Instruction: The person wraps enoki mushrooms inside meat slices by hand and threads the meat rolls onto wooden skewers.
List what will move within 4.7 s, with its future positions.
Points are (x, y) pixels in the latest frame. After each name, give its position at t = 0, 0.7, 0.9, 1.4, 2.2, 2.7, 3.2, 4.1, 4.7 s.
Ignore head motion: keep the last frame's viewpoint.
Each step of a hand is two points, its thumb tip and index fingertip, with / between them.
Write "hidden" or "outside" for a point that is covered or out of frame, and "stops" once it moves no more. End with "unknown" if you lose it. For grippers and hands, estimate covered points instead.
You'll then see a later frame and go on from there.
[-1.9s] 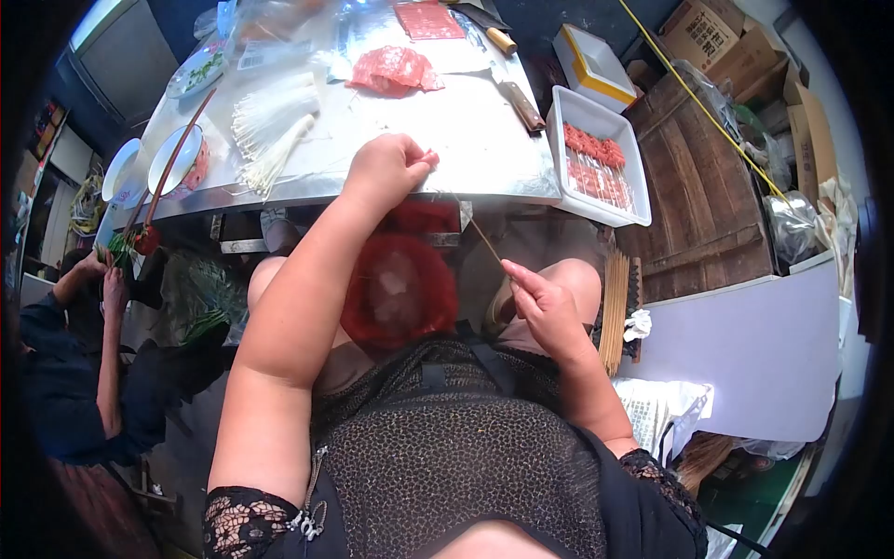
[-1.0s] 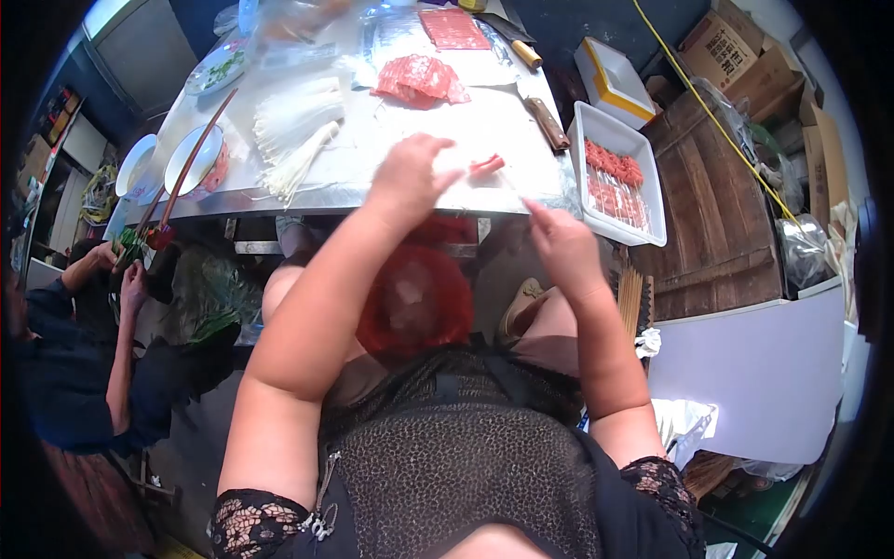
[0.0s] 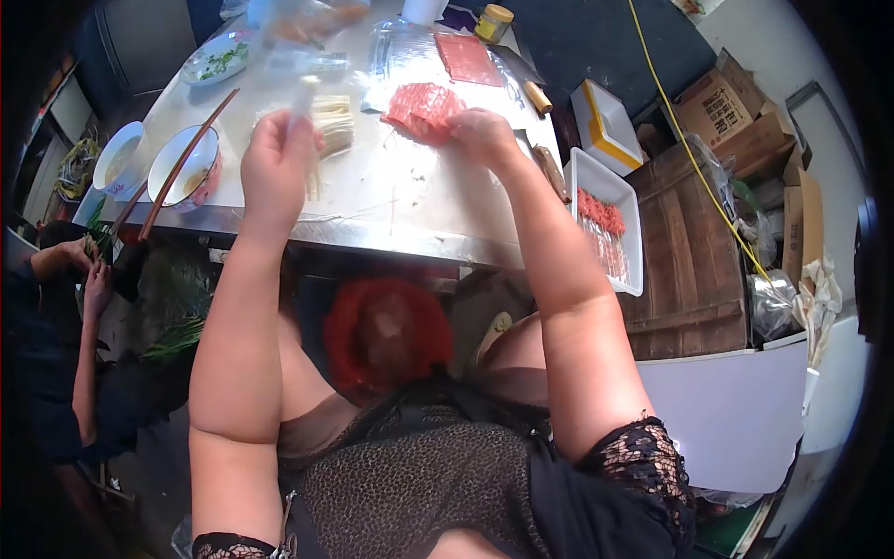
thin pink meat slice: (444, 119) (468, 196) (489, 208) (489, 208) (489, 208) (489, 208) (489, 208) (489, 208) (462, 196)
bunch of enoki mushrooms: (304, 129) (410, 201) (439, 225) (443, 206) (322, 184) stops
small tuft of enoki strands: hidden hidden hidden (466, 255) (475, 237) (477, 246) (456, 261) (464, 237) (449, 214)
left hand: (304, 121)/(306, 119) (392, 154)/(416, 166) (455, 206)/(461, 196) (452, 217)/(458, 202) (468, 218)/(487, 235) (480, 234)/(485, 254) (453, 244)/(460, 252) (467, 210)/(468, 232) (448, 221)/(450, 209)
right hand: (452, 133)/(448, 122) (460, 211)/(462, 202) (470, 204)/(461, 215) (474, 214)/(469, 222) (484, 230)/(475, 221) (495, 235)/(479, 227) (489, 260)/(480, 242) (473, 224)/(463, 225) (461, 219)/(465, 218)

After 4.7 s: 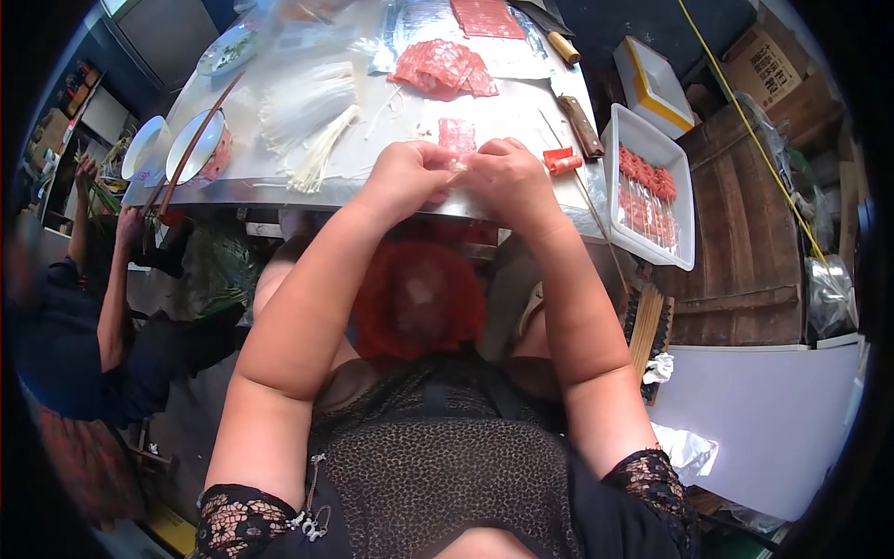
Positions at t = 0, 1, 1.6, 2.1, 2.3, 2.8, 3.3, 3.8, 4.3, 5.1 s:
thin pink meat slice: (457, 144) (461, 145) (462, 144) (464, 143) (465, 145) (464, 161) (466, 164) (468, 162) (463, 172) (464, 170)
left hand: (455, 175)/(460, 163) (451, 165)/(444, 159) (449, 170)/(443, 164) (456, 182)/(457, 167) (455, 178)/(456, 166) (453, 193)/(448, 186) (456, 188)/(451, 184) (460, 187)/(460, 180) (447, 197)/(454, 175) (458, 190)/(457, 177)
right hand: (468, 173)/(473, 171) (462, 172)/(472, 166) (464, 176)/(471, 171) (472, 177)/(473, 174) (471, 176)/(474, 174) (472, 193)/(481, 194) (470, 196)/(470, 189) (472, 189)/(472, 174) (468, 189)/(471, 186) (471, 179)/(474, 177)

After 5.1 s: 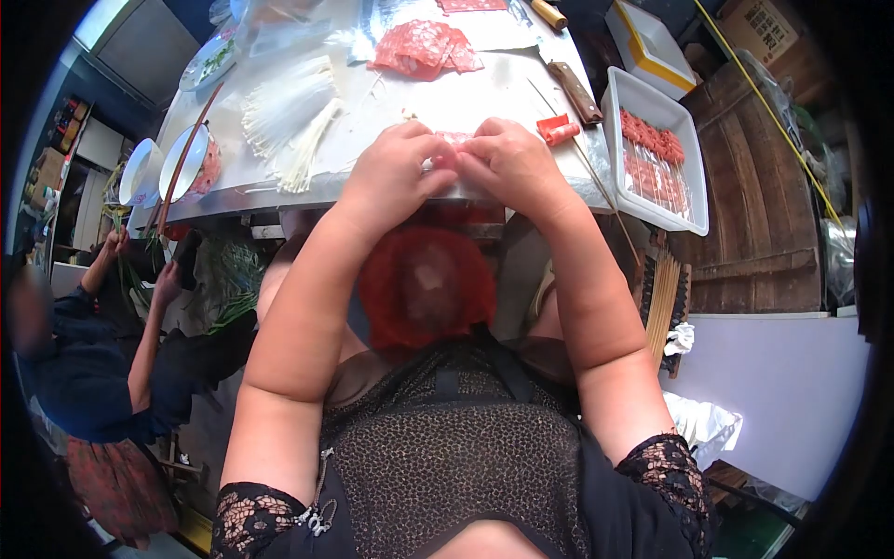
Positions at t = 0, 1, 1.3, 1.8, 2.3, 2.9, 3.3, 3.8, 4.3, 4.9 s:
wooden skewer: (584, 157) (584, 157) (584, 157) (584, 157) (584, 157) (580, 175) (530, 194) (504, 198) (505, 201) (485, 183)
rolled meat slice with enoki: (559, 130) (559, 130) (559, 130) (559, 130) (559, 130) (543, 142) (505, 173) (483, 188) (483, 188) (453, 163)
thin pink meat slice: (447, 151) (452, 156) (453, 152) (458, 129) (441, 125) (435, 136) (428, 130) stops
left hand: (447, 172)/(445, 158) (450, 173)/(444, 158) (444, 159)/(445, 141) (423, 159)/(426, 117) (439, 131)/(445, 126) (437, 145)/(430, 139) (435, 134)/(423, 133) (436, 130)/(415, 140) (437, 131)/(418, 141) (428, 142)/(422, 138)
right hand: (460, 159)/(465, 157) (467, 159)/(468, 156) (465, 156)/(467, 149) (469, 137)/(464, 119) (455, 154)/(456, 128) (593, 182)/(590, 179) (551, 226)/(543, 203) (541, 231)/(527, 212) (542, 229)/(528, 211) (513, 201)/(500, 186)

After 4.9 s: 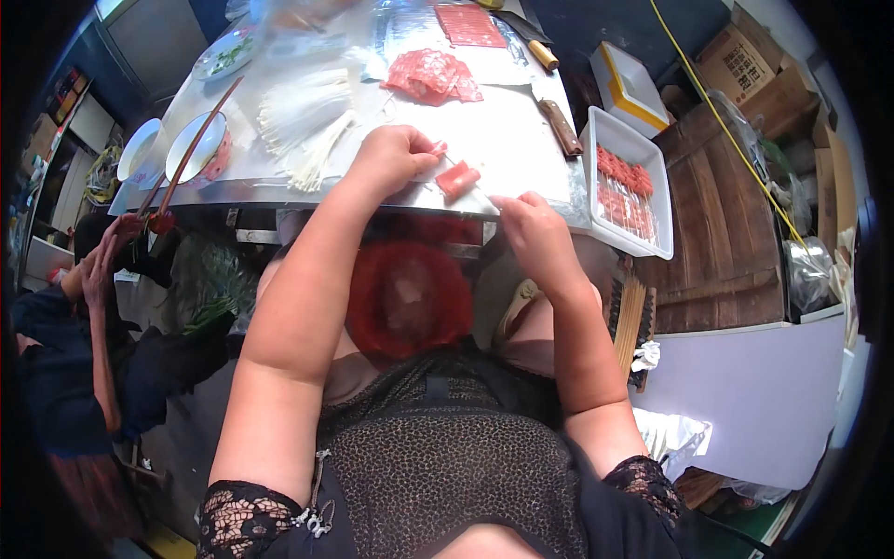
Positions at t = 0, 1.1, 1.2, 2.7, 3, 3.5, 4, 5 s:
wooden skewer: (485, 197) (553, 178) (561, 175) stops
rolled meat slice with enoki: (457, 179) (533, 160) (543, 158) stops
thin pink meat slice: (436, 148) (525, 152) (535, 150) stops
bunch of enoki mushrooms: (321, 151) hidden hidden (448, 166) (449, 171) (449, 168) (361, 131) (350, 152)
left hand: (434, 159)/(427, 156) (357, 116)/(345, 110) (344, 124)/(328, 121) (456, 161)/(463, 168) (451, 171)/(452, 176) (450, 180)/(451, 186) (357, 138)/(348, 128) (473, 188)/(486, 200)
right hand: (506, 215)/(495, 202) (563, 200)/(556, 185) (571, 198)/(566, 183) (463, 152)/(452, 150) (463, 162)/(456, 164) (466, 170)/(459, 176) (478, 174)/(471, 176) (488, 168)/(470, 165)

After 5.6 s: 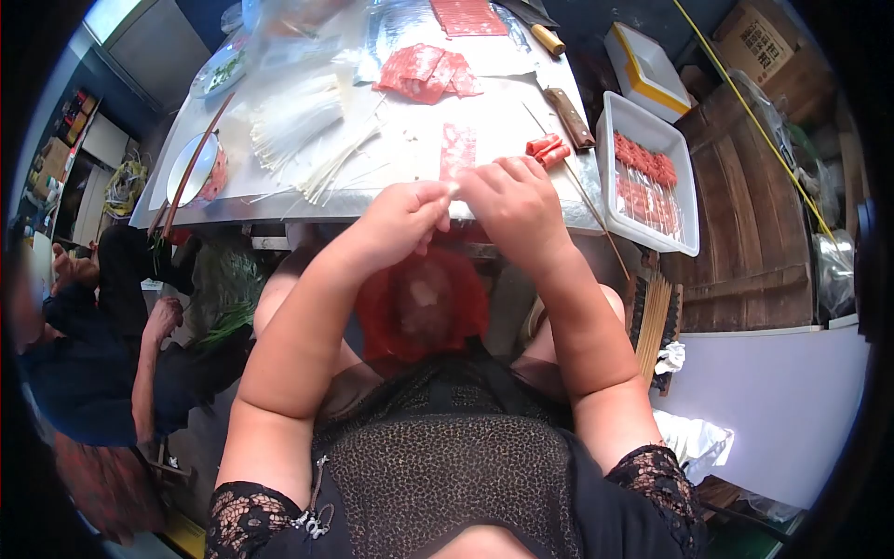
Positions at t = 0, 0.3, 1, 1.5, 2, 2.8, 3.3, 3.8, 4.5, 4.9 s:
thin pink meat slice: (458, 151) (458, 151) (458, 151) (455, 148) (456, 152) (457, 148) (454, 169) (456, 168) (461, 177) (461, 173)
small tuft of enoki strands: (451, 191) (456, 192) (460, 170) hidden hidden hidden hidden hidden hidden hidden
left hand: (451, 204)/(457, 213) (447, 171)/(456, 184) (456, 167)/(460, 169) (454, 183)/(458, 178) (453, 184)/(451, 176) (451, 195)/(444, 189) (452, 202)/(448, 196) (451, 200)/(446, 189) (453, 209)/(449, 199) (456, 205)/(454, 185)
right hand: (475, 201)/(467, 182) (460, 187)/(460, 200) (463, 182)/(470, 176) (461, 185)/(469, 185) (462, 183)/(470, 180) (466, 186)/(456, 151) (471, 205)/(469, 195) (466, 205)/(466, 193) (471, 206)/(472, 200) (473, 186)/(473, 176)

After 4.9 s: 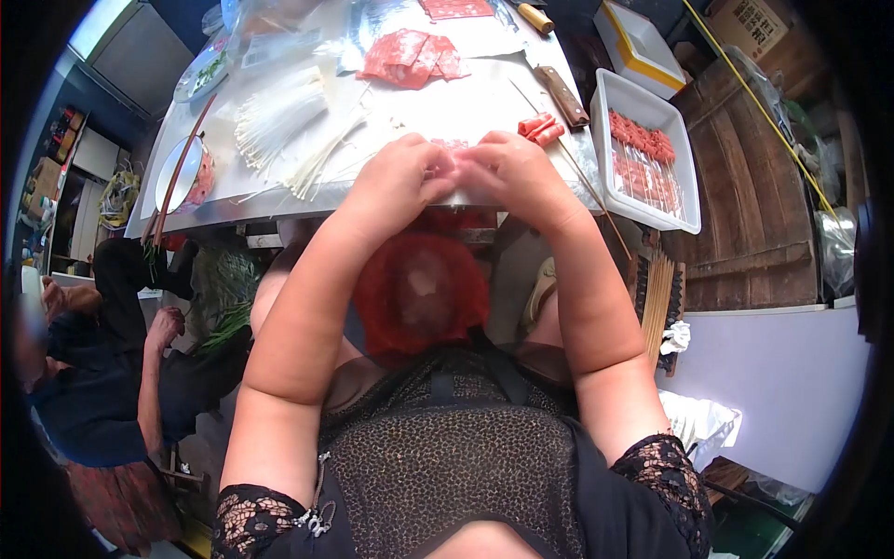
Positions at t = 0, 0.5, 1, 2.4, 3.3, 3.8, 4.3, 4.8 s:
wooden skewer: (570, 157) (570, 157) (570, 157) (548, 177) (484, 199) (475, 166) hidden hidden
rolled meat slice with enoki: (546, 134) (546, 134) (546, 134) (528, 160) (466, 192) (450, 160) hidden hidden
thin pink meat slice: (536, 124) (536, 124) (536, 124) (518, 150) (453, 184) (437, 153) hidden hidden
thin pink meat slice: (450, 158) (441, 149) (439, 139) (407, 136) (406, 133) (422, 150) hidden hidden
thin pink meat slice: hidden hidden hidden hidden hidden hidden (401, 63) (407, 36)
bunch of enoki mushrooms: (321, 158) (321, 158) (321, 158) (321, 158) (321, 158) (321, 158) (358, 131) (327, 119)
left hand: (447, 191)/(444, 171) (442, 158)/(438, 142) (439, 149)/(436, 125) (414, 141)/(397, 145) (411, 139)/(391, 143) (394, 132)/(390, 134) (340, 137)/(327, 133) (290, 98)/(309, 100)
right hand: (464, 170)/(464, 160) (458, 161)/(457, 150) (457, 148)/(451, 140) (566, 202)/(560, 183) (517, 223)/(505, 205) (498, 187)/(490, 171) (406, 81)/(408, 68) (421, 19)/(428, 21)

